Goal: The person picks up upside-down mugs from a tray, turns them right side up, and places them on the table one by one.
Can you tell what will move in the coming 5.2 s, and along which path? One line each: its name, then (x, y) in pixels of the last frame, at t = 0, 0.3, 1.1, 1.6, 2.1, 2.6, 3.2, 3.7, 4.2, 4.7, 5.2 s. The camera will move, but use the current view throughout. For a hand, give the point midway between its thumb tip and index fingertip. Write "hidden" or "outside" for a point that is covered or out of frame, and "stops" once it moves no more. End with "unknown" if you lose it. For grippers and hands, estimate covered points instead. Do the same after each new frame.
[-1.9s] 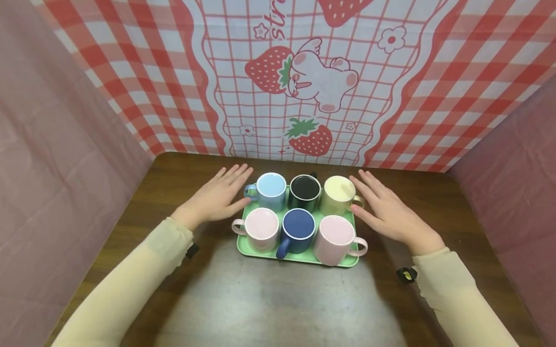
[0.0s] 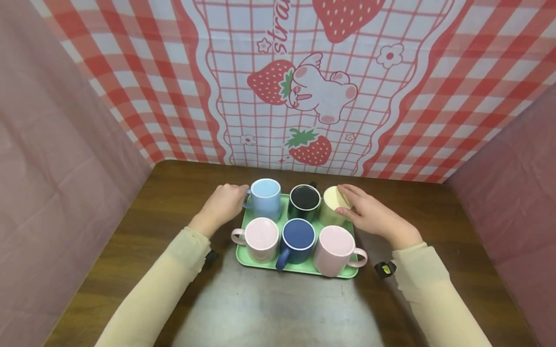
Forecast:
light blue mug: (266, 199) (263, 183) (265, 162) (258, 157) (259, 156) (265, 155) (274, 155) (279, 157) (279, 157) (279, 158) (283, 156)
left hand: (250, 194) (246, 183) (260, 174) (260, 176) (264, 176) (271, 176) (280, 178) (284, 180) (285, 181) (288, 184) (292, 185)
right hand: (343, 199) (342, 199) (342, 199) (341, 199) (341, 198) (329, 186) (296, 178) (288, 177) (286, 178) (285, 179) (292, 177)

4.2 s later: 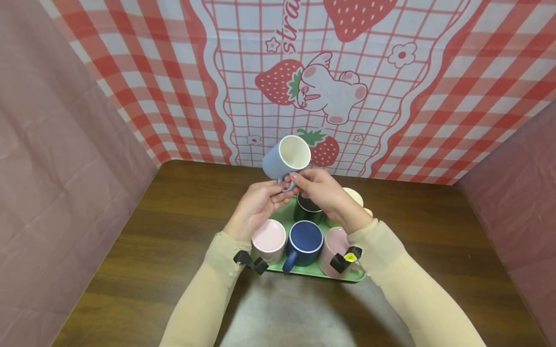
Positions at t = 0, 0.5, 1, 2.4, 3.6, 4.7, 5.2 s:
light blue mug: (287, 158) (286, 159) (291, 157) (384, 164) (383, 183) stops
left hand: (292, 183) (295, 185) (299, 186) (248, 186) (267, 228) (275, 235) (277, 236)
right hand: (293, 179) (292, 181) (300, 179) (389, 177) (390, 193) stops

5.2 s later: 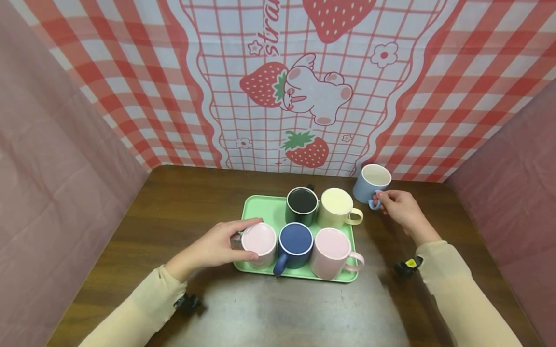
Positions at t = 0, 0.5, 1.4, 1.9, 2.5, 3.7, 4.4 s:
right hand: (380, 197) (380, 196) (386, 187) (358, 210) (357, 216) (358, 214) (364, 202)

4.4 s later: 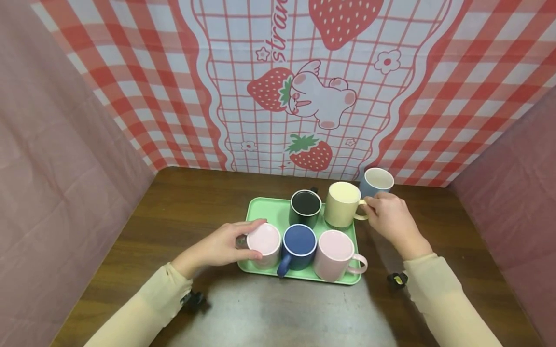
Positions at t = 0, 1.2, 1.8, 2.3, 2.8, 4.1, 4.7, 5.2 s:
pale yellow mug: (341, 204) (345, 175) (340, 164) (343, 163) (347, 163) (319, 162) stops
left hand: (269, 238) (270, 234) (270, 235) (271, 234) (271, 234) (313, 183) (318, 184) (322, 185)
right hand: (367, 205) (372, 180) (356, 179) (350, 187) (338, 189) (315, 190) stops

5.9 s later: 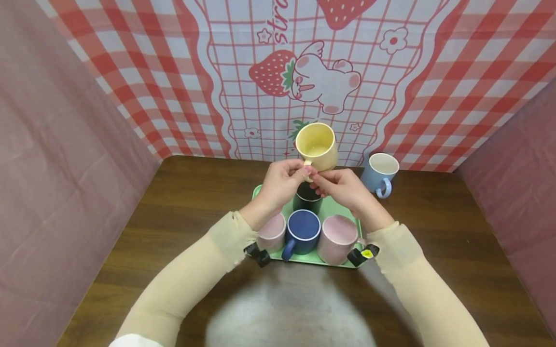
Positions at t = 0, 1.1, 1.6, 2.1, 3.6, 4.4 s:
pale yellow mug: (317, 147) (240, 147) (231, 155) (229, 156) (223, 161) (222, 163)
left hand: (318, 170) (247, 163) (238, 168) (235, 168) (227, 171) (227, 171)
right hand: (317, 179) (341, 228) stops

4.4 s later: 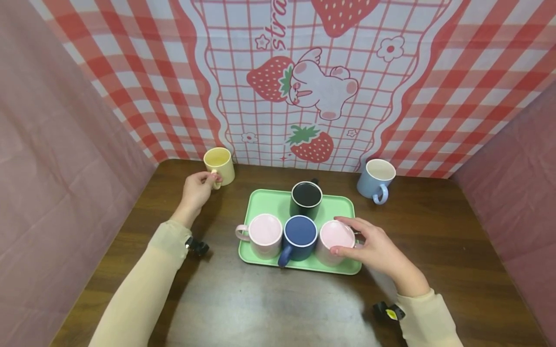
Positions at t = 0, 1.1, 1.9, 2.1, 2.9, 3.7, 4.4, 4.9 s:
pink mug: (266, 235) (266, 235) (266, 235) (266, 235) (266, 234) (262, 232) (262, 229) (260, 215)
left hand: (224, 175) (217, 177) (248, 217) (253, 224) (255, 223) (254, 214) (252, 212) (248, 198)

